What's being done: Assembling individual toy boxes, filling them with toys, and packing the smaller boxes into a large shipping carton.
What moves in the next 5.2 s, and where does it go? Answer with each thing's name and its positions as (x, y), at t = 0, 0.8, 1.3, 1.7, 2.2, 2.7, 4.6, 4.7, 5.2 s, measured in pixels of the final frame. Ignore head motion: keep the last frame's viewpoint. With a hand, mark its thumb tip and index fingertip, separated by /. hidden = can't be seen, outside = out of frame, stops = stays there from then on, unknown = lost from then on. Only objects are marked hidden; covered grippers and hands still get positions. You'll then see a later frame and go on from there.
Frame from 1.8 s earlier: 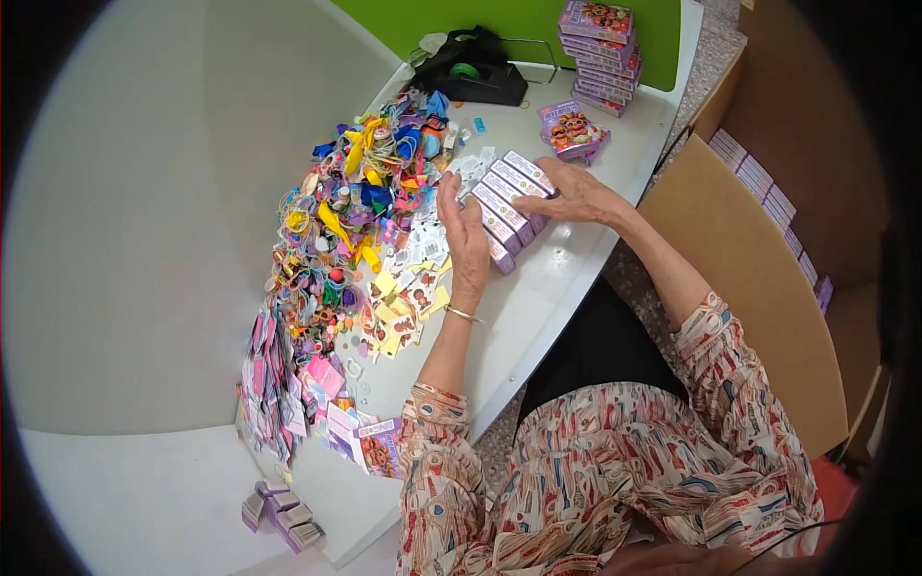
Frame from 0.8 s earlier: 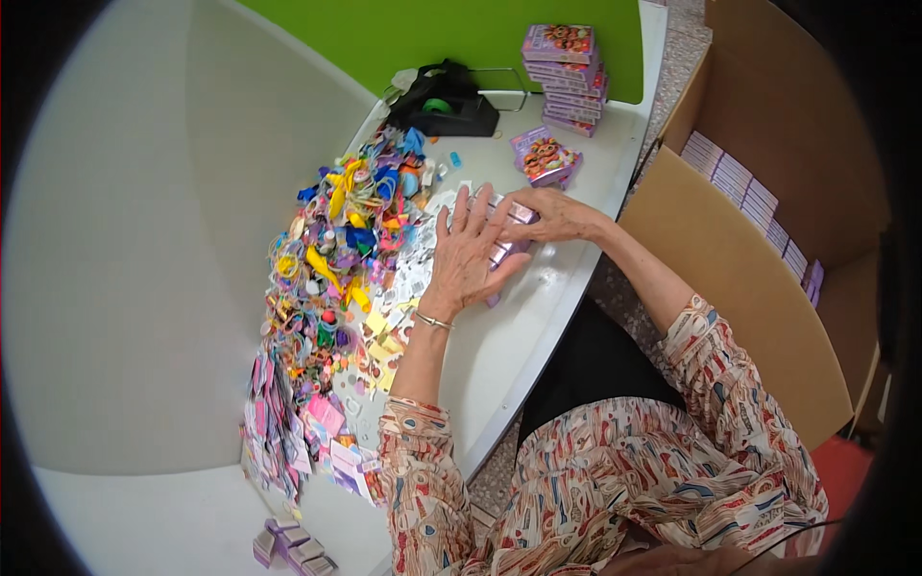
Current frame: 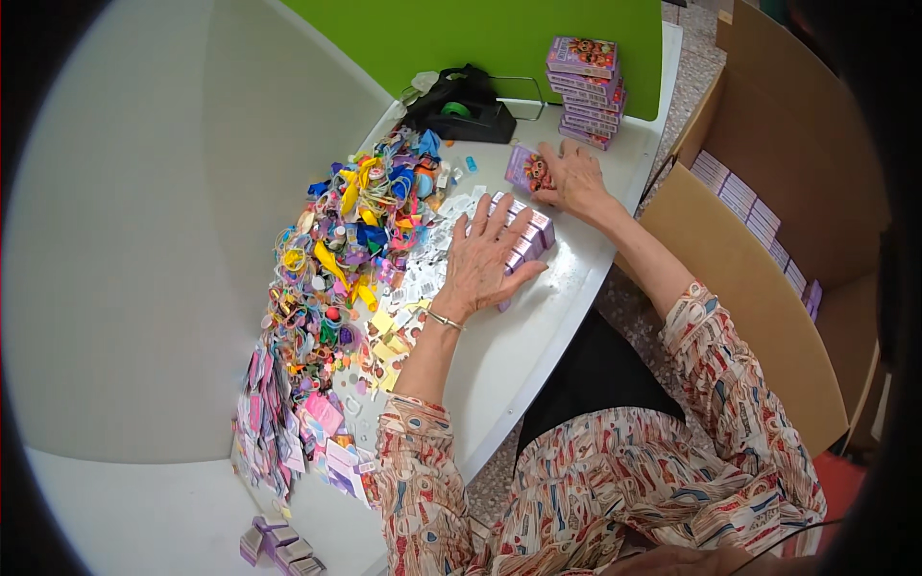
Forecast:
row of purple toy boxes: (521, 240) (518, 230) (505, 237) (502, 234) (518, 200) (553, 189) (790, 256) (787, 268) (736, 341)
short stack of purple toy boxes: (533, 170) (524, 187) (518, 190) (516, 189) (551, 170) (587, 158) (838, 282) (834, 293) (781, 334)
left hand: (542, 267)/(526, 213) (521, 237)/(491, 187) (443, 258)/(428, 246) (469, 269)/(469, 258) (474, 237)/(461, 220) (547, 264)/(526, 214) (793, 301)/(790, 286) (788, 309)/(785, 296) (736, 359)/(731, 361)
right hand: (538, 195)/(543, 152) (511, 243)/(533, 174) (514, 270)/(529, 180) (495, 231)/(531, 172) (532, 181)/(548, 162) (608, 171)/(586, 142) (839, 252)/(829, 247) (832, 263)/(823, 259) (765, 310)/(762, 316)

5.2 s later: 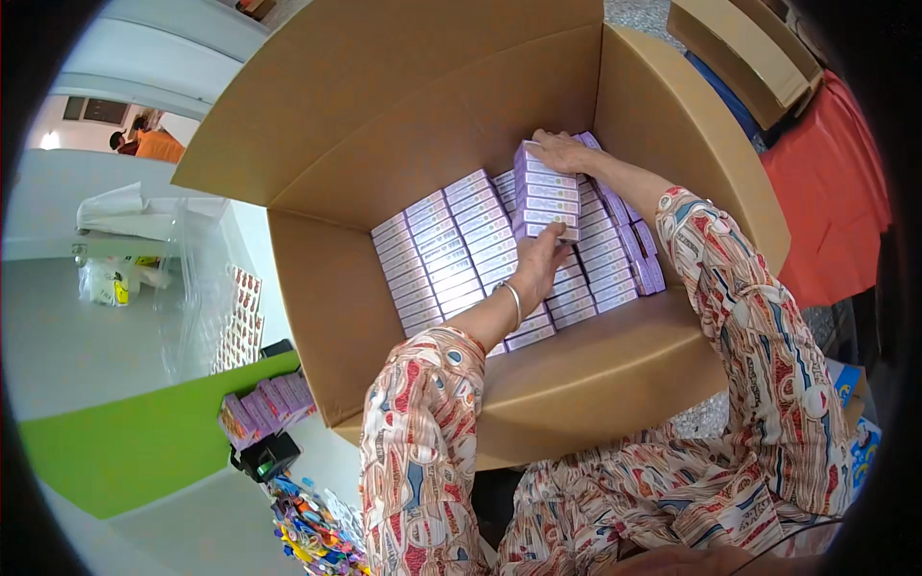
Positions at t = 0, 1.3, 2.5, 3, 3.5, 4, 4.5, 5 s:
row of purple toy boxes: (546, 192) (513, 185) (512, 193) (451, 223) stops
short stack of purple toy boxes: (542, 156) (490, 147) (493, 157) (435, 203) hidden hidden hidden hidden
left hand: (556, 225)/(558, 226) (540, 213)/(559, 227) (539, 223)/(558, 246) (499, 275)/(504, 275) (249, 474)/(258, 450) (227, 431)/(234, 388) (226, 426)/(230, 389) (230, 426)/(238, 393)
right hand: (517, 146)/(529, 142) (536, 122)/(535, 135) (545, 241)/(557, 212) (550, 224)/(560, 204) (424, 224)/(424, 192) (225, 436)/(207, 414) (237, 406)/(228, 395) (243, 399)/(236, 359)

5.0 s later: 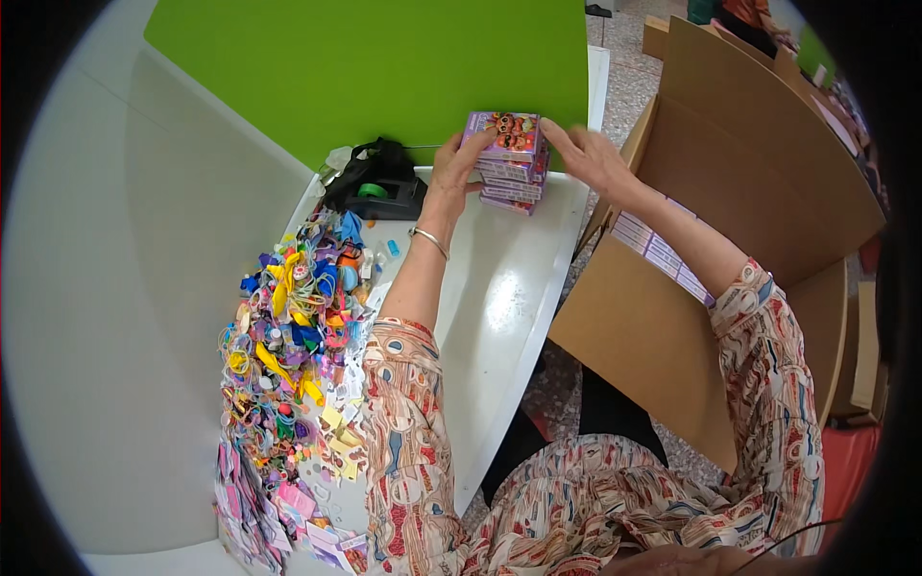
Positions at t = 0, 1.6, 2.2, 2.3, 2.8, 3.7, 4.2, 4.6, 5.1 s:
tall stack of purple toy boxes: (510, 158) (475, 221) (490, 252) (495, 252) (472, 239) (462, 253) (477, 168) (651, 216) (665, 337)
left hand: (487, 133)/(485, 133) (462, 233)/(454, 202) (476, 312)/(456, 295) (478, 312)/(462, 293) (433, 276)/(415, 260) (466, 293)/(405, 279) (464, 204)/(425, 175) (638, 240)/(634, 232) (656, 352)/(654, 355)
right hand: (536, 142)/(549, 123) (486, 180)/(508, 169) (482, 234)/(512, 190) (481, 233)/(513, 190) (483, 237)/(506, 166) (508, 258)/(508, 218) (522, 155)/(514, 135) (682, 210)/(689, 206) (685, 330)/(692, 332)

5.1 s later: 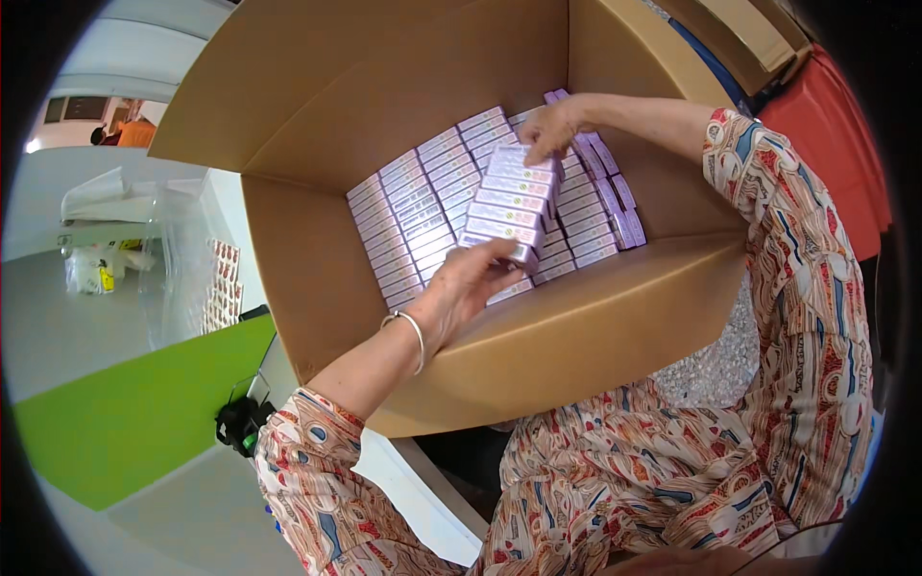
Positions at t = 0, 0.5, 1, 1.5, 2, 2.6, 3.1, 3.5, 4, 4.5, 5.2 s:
tall stack of purple toy boxes: (511, 204) (527, 223) (537, 216) (537, 211) (534, 211) (531, 210) (526, 211) (523, 216) (525, 216) (526, 203) (517, 216)
left hand: (514, 244)/(518, 242) (540, 260)/(544, 269) (580, 266)/(582, 271) (576, 275)/(560, 283) (556, 254)/(550, 280) (563, 282)/(554, 275) (546, 275)/(543, 283) (519, 269)/(507, 256) (519, 272)/(510, 266) (546, 265)/(534, 202) (489, 197)/(457, 169)
right hand: (527, 169)/(539, 159) (542, 197)/(553, 194) (533, 190)/(533, 184) (560, 247)/(530, 176) unknown

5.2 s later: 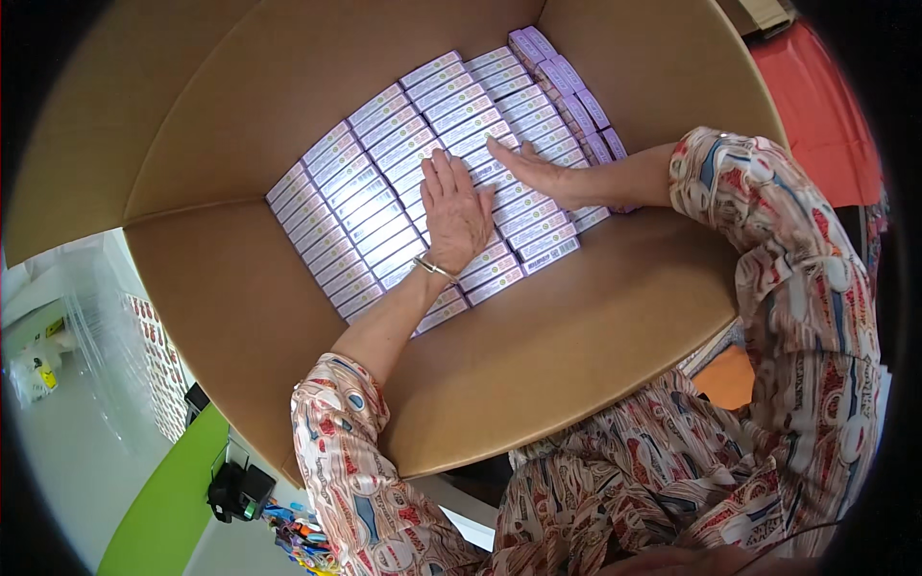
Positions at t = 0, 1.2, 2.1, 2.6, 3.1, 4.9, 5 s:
left hand: (490, 189)/(451, 156) (535, 264)/(556, 224) (530, 251)/(535, 220) (492, 523)/(449, 527) (548, 562)/(530, 569) (480, 548)/(464, 548) (481, 547)/(464, 544)
right hand: (487, 143)/(523, 145) (469, 78)/(474, 85) (468, 62)/(472, 45) outside (257, 534)/(228, 505) (490, 541)/(471, 537) (490, 539)/(471, 536)

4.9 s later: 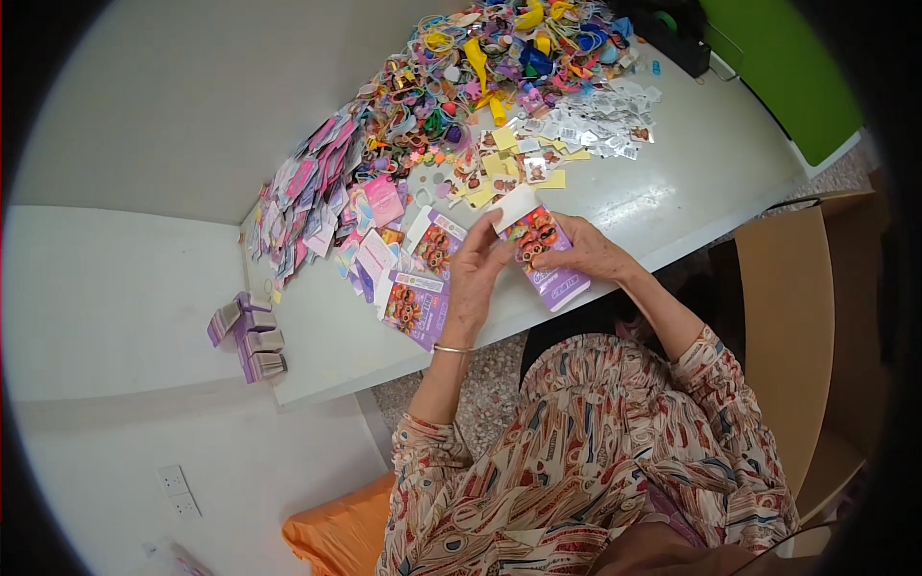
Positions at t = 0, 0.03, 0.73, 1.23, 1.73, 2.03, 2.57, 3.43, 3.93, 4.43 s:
purple cartoon-printed toy box: (542, 251) (544, 251) (588, 269) (604, 266) (608, 267) (607, 271) (604, 274) (572, 208) (609, 193) (580, 201)
left hand: (512, 239)/(503, 212) (513, 242)/(506, 215) (550, 285)/(550, 210) (562, 281)/(561, 215) (547, 237)/(554, 230) (548, 240)/(553, 236) (542, 247)/(549, 236) (548, 228)/(553, 214) (505, 200)/(508, 194) (384, 201)/(365, 212)
right hand: (535, 260)/(523, 231) (537, 262)/(525, 232) (568, 265)/(553, 262) (573, 249)/(558, 247) (574, 247)/(560, 248) (573, 245)/(559, 248) (570, 245)/(562, 257) (646, 201)/(608, 172) (610, 231)/(625, 175) (595, 234)/(606, 174)

